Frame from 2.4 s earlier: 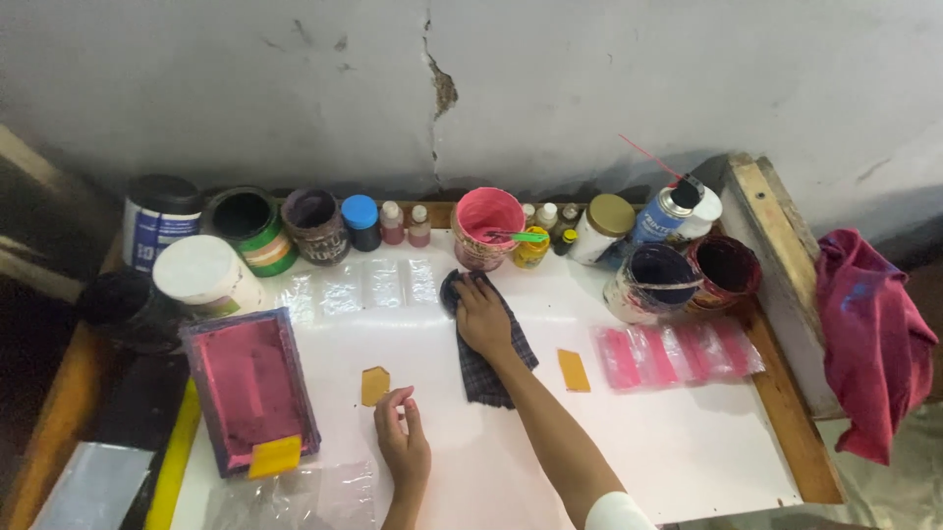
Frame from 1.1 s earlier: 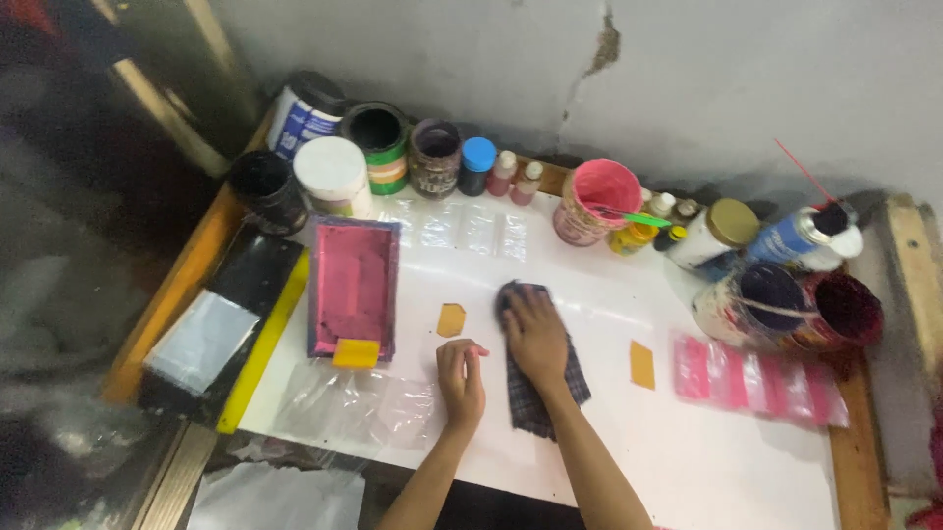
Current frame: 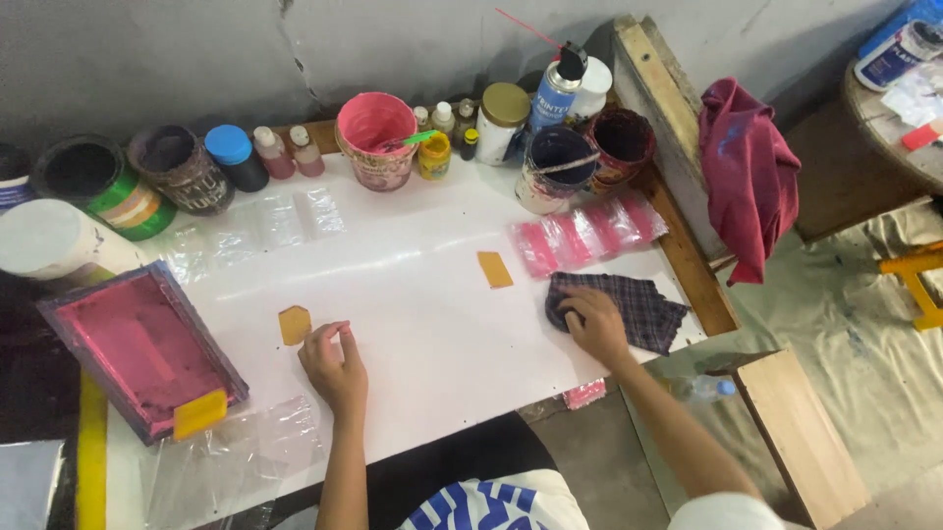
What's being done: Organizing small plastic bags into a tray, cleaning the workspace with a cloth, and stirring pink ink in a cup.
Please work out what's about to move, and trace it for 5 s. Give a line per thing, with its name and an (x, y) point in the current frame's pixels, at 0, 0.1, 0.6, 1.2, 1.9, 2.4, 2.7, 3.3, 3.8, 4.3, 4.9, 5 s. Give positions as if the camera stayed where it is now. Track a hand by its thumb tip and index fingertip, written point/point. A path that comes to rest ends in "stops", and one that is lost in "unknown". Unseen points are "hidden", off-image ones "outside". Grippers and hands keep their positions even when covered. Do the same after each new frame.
cup of pink ink: (377, 141) (377, 141) (377, 141) (370, 146) (388, 349) (417, 305) (410, 314) (413, 319) (393, 316) (388, 321) (408, 329) (401, 331)
green-handled spatula: (405, 141) (405, 141) (405, 141) (404, 135) (426, 366) (441, 345) (447, 344) (404, 354) (416, 337) (410, 360) (412, 286) (406, 282)
left hand: (345, 328)/(345, 329) (347, 329)/(347, 329) (353, 330)/(352, 329) (349, 327)/(353, 323) (412, 390)/(359, 323) (434, 339)/(378, 284) (435, 342)/(379, 287) (429, 350)/(383, 294) (419, 345)/(352, 297) (415, 358)/(357, 295) (426, 380)/(371, 307) (415, 379)/(358, 304)
right hand: (568, 309)/(560, 304) (576, 317)/(572, 312) (410, 253)/(425, 220) (331, 176)/(378, 139) (398, 380)/(400, 374) (448, 370)/(440, 351) (459, 363)/(446, 341) (410, 370)/(390, 352) (428, 362)/(406, 343) (421, 382)/(406, 362) (405, 282)/(399, 279) (398, 278)/(390, 275)

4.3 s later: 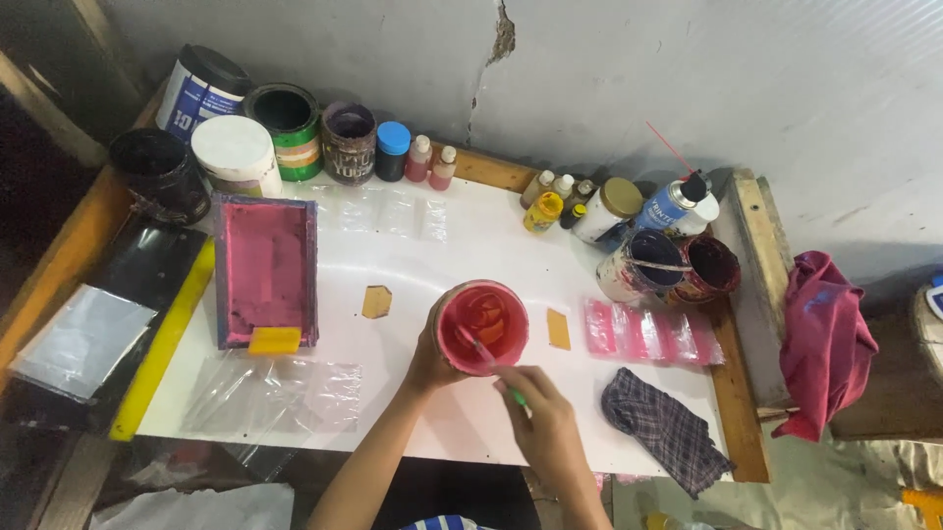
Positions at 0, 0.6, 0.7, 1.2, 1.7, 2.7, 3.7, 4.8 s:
cup of pink ink: (480, 328) (491, 343) (488, 342) (487, 345) (490, 355) (486, 348) (479, 336) (486, 341)
green-handled spatula: (495, 368) (523, 305) (518, 301) (499, 304) (486, 327) (490, 350) (509, 344) (510, 376)
left hand: (497, 368)/(473, 294) (491, 394)/(477, 309) (486, 388)/(471, 301) (491, 395)/(478, 303) (487, 403)/(485, 327) (492, 396)/(477, 317) (486, 379)/(459, 301) (501, 378)/(480, 309)
right hand: (499, 391)/(492, 368) (523, 299)/(518, 294) (517, 294)/(510, 289) (497, 306)/(485, 298) (493, 332)/(471, 328) (493, 355)/(482, 349) (513, 370)/(504, 342) (527, 405)/(509, 386)

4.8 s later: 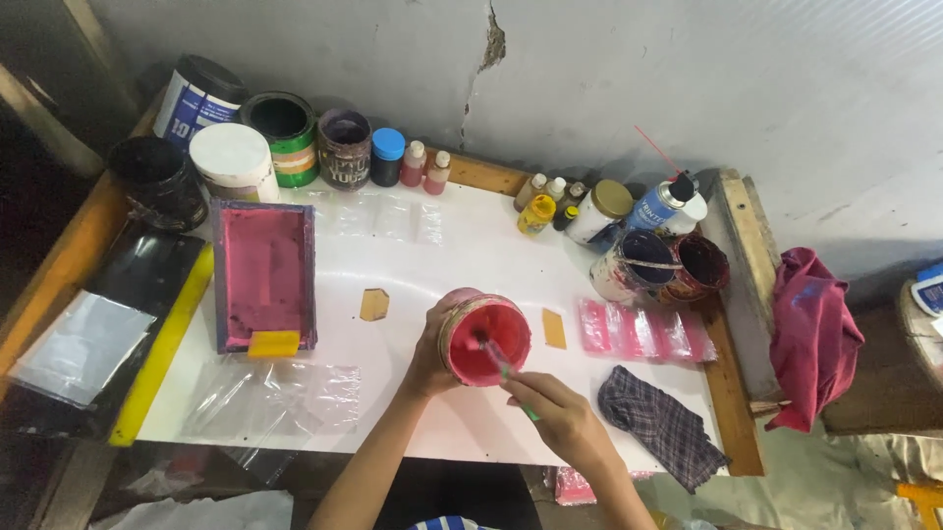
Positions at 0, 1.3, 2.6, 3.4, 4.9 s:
cup of pink ink: (483, 339) (479, 337) (461, 322) (472, 329) (472, 336)
green-handled spatula: (507, 372) (515, 362) (548, 370) (518, 355) (493, 345)
left hand: (498, 374)/(476, 307) (497, 372)/(469, 303) (472, 338)/(436, 319) (493, 356)/(451, 307) (496, 370)/(478, 301)
right hand: (525, 400)/(506, 381) (543, 369)/(529, 360) (572, 394)/(564, 380) (528, 388)/(521, 370) (505, 382)/(496, 364)

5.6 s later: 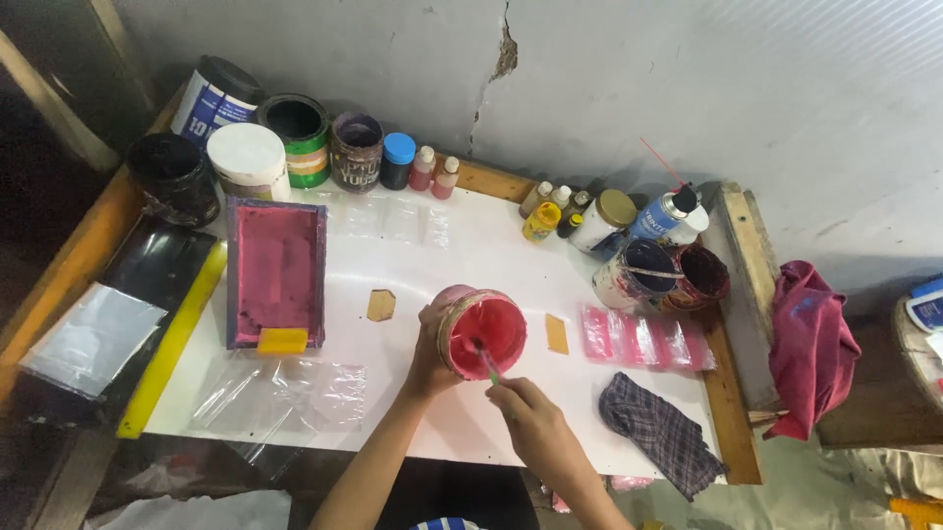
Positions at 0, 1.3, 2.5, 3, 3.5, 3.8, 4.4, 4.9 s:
cup of pink ink: (480, 333) (473, 328) (505, 366) (502, 363) (485, 348) (480, 345) (473, 331) (491, 315)
green-handled spatula: (494, 375) (519, 354) (531, 310) (534, 323) (492, 371) (491, 370) (484, 379) (536, 330)
left hand: (507, 352)/(490, 304) (496, 365)/(455, 294) (506, 423)/(505, 338) (505, 420)/(495, 329) (488, 389)/(470, 314) (497, 382)/(479, 311) (490, 373)/(456, 299) (512, 351)/(480, 286)
right hand: (500, 406)/(491, 394) (547, 364)/(538, 352) (533, 311)/(517, 311) (532, 329)/(523, 327) (502, 386)/(483, 371) (497, 388)/(476, 381) (506, 412)/(493, 410) (540, 349)/(552, 338)

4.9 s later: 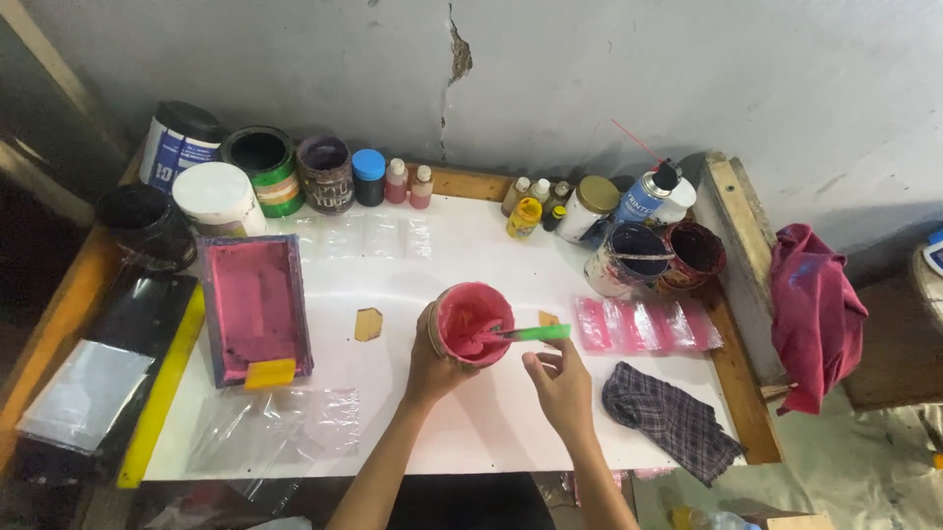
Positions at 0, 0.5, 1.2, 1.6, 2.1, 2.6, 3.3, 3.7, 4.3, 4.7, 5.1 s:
cup of pink ink: (471, 324) (490, 244) (474, 207) stops
green-handled spatula: (519, 334) (533, 238) (515, 191) stops
left hand: (498, 358)/(457, 295) (516, 274)/(477, 225) (476, 283)/(442, 257) (507, 350)/(497, 338) (484, 326)/(478, 349) (482, 331)/(488, 333) (429, 272)/(430, 262) (424, 261)/(422, 254) (395, 252)/(379, 249) (391, 254)/(388, 247) (397, 259)/(398, 252)
right hand: (526, 352)/(542, 338) (507, 377)/(507, 365) (512, 354)/(521, 340) (497, 338)/(501, 339) (506, 337)/(490, 325) (517, 342)/(489, 323) (486, 345)/(480, 366) (486, 342)/(476, 350) (487, 342)/(476, 345) (459, 323)/(458, 322) (409, 273)/(406, 252)

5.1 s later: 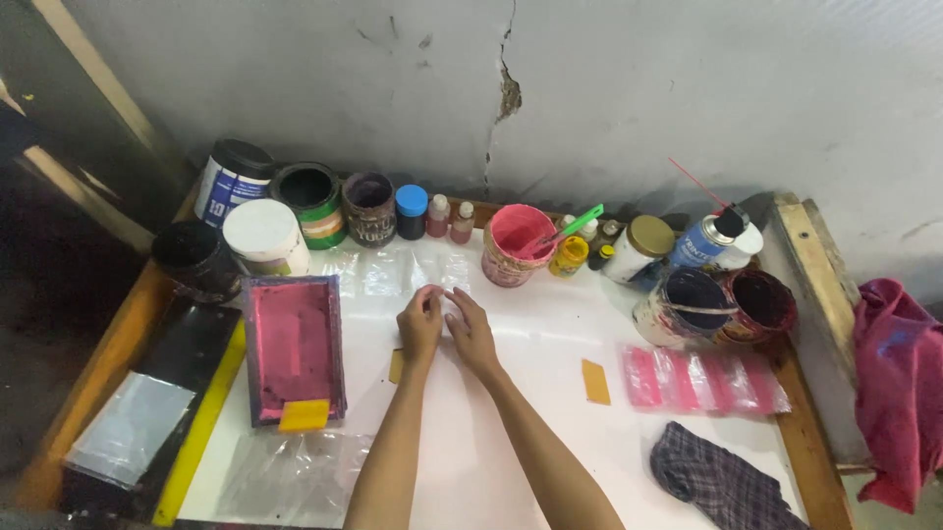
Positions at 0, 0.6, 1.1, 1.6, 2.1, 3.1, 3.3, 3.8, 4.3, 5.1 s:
strip of small clear plastic bags: (399, 274) (402, 273) (404, 272) (403, 280) (498, 342) (511, 352) stops
left hand: (436, 296)/(438, 288) (440, 298)/(422, 286) (433, 301)/(442, 286) (440, 310)/(443, 294) (455, 331)/(429, 316) (446, 356)/(436, 333) (445, 359)/(448, 344) (444, 365)/(438, 345) (464, 365)/(461, 344) (461, 366)/(457, 344)
right hand: (447, 313)/(446, 291) (469, 292)/(480, 280) (459, 296)/(453, 280) (477, 298)/(462, 293) (547, 373)/(549, 362) (586, 383)/(581, 363) (584, 376)/(579, 355) (585, 373)/(585, 353) (574, 371)/(575, 355) (579, 375)/(583, 357)

